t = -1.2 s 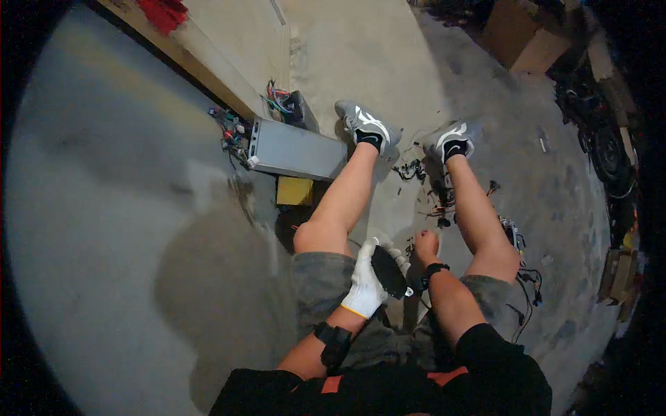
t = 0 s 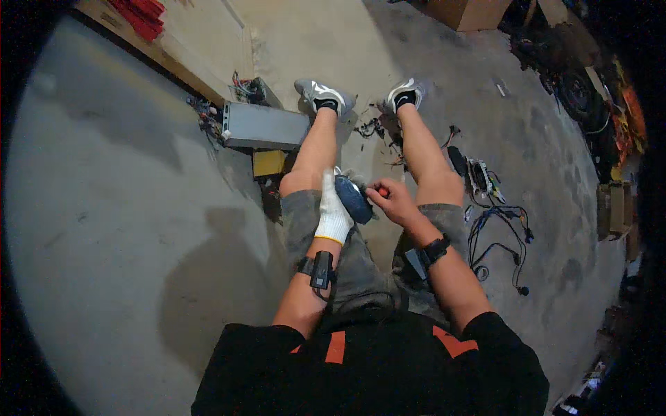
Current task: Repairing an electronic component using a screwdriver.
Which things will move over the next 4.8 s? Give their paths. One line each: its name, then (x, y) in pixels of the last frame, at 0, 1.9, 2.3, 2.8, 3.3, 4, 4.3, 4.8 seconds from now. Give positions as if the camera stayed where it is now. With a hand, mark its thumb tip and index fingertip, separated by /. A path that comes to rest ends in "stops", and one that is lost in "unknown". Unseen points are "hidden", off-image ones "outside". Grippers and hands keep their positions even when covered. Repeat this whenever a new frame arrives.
black oval electronic component: (354, 199) hidden (339, 200) (346, 201) stops
red and black screwdriver: (384, 194) hidden hidden (372, 192) (379, 204) (407, 162) (403, 168) (398, 170)
right hand: (368, 193)/(370, 189) (343, 191)/(348, 184) (342, 193)/(346, 192) (354, 197)/(357, 196) (357, 197)/(360, 194) (423, 151)/(440, 143) (423, 151)/(437, 142) (414, 152)/(426, 140)

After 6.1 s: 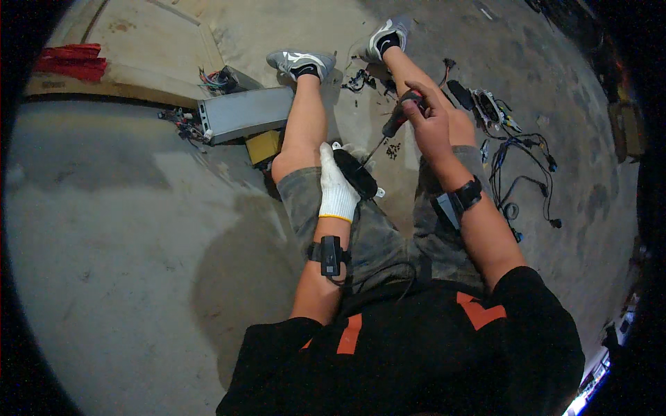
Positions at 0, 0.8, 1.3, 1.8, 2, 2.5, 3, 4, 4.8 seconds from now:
red and black screwdriver: (392, 125) (388, 121) (384, 125) (384, 127) (383, 126) (382, 130) (384, 132) (379, 133) (374, 136)
right hand: (410, 99)/(405, 83) (405, 104)/(403, 80) (395, 110)/(392, 87) (398, 108)/(394, 86) (394, 108)/(392, 82) (391, 115)/(386, 93) (390, 119)/(388, 94) (385, 119)/(382, 97) (383, 124)/(374, 103)

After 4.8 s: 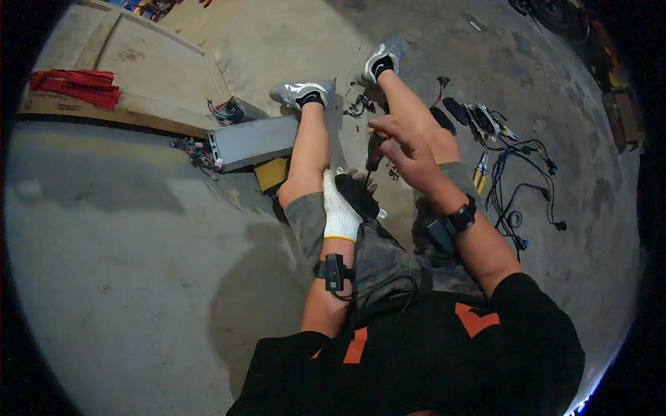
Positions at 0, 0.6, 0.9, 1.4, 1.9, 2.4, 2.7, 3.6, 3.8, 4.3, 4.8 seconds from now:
black oval electronic component: (357, 197) (359, 196) (356, 198) (352, 198) (352, 197) (344, 190) (345, 190) (346, 191) (346, 190) (351, 190) (343, 182)
red and black screwdriver: (373, 159) (373, 158) (374, 156) (375, 158) (382, 153) (391, 145) (401, 142) (423, 216) (422, 214) (415, 199) (396, 186)
left hand: (328, 169)/(355, 170) (330, 170)/(357, 171) (327, 172)/(352, 172) (320, 176)/(340, 175) (319, 177)/(339, 175) (305, 178)/(326, 170) (308, 179)/(329, 172) (309, 181)/(336, 172) (309, 181)/(335, 174) (312, 180)/(337, 166) (306, 175)/(323, 162)
right hand: (380, 148)/(371, 128) (377, 143)/(370, 124) (374, 142)/(377, 121) (373, 141)/(382, 126) (386, 130)/(400, 124) (411, 117)/(422, 114) (400, 103)/(401, 107) (393, 172)/(402, 166) (395, 173)/(402, 171) (378, 148)/(384, 148) (369, 169)/(371, 165)

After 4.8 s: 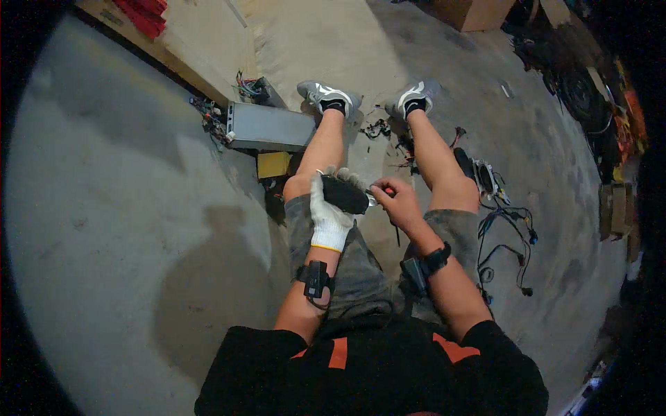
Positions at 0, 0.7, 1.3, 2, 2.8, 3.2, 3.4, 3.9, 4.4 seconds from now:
black oval electronic component: (344, 194) (345, 195) (345, 197) (345, 199) (344, 184) (340, 182) (338, 184) stops
red and black screwdriver: (392, 213) (384, 197) (384, 199) (392, 222) (391, 213) (396, 214) (397, 212) (418, 167) (415, 174)
left hand: (312, 176)/(332, 169) (329, 175)/(334, 166) (328, 176)/(333, 167) (324, 177)/(338, 173) (355, 181)/(360, 197) (344, 178)/(349, 174) (343, 177)/(348, 174) (345, 178)/(352, 180) (350, 181)/(356, 183)
right hand: (373, 190)/(375, 187) (371, 199)/(371, 194) (367, 202)/(368, 201) (365, 201)/(371, 207) (370, 188)/(373, 193) (364, 196)/(369, 198) (367, 192)/(374, 193) (443, 147)/(444, 145) (436, 149)/(437, 149)

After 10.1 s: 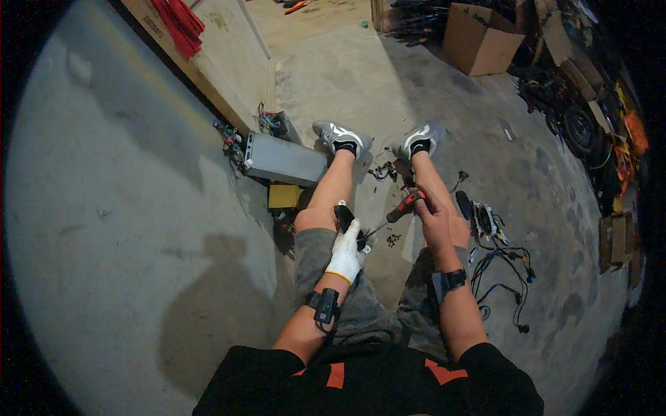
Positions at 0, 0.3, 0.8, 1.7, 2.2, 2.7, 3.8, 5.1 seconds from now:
red and black screwdriver: (396, 213) (396, 213) (398, 213) (393, 213) (393, 214) (389, 219) (391, 246) (393, 244)
right hand: (417, 200)/(415, 185) (415, 200)/(414, 185) (415, 200)/(415, 185) (405, 204)/(411, 188) (408, 206)/(408, 187) (402, 211)/(409, 196) (397, 253)/(405, 245) (412, 249)/(407, 236)

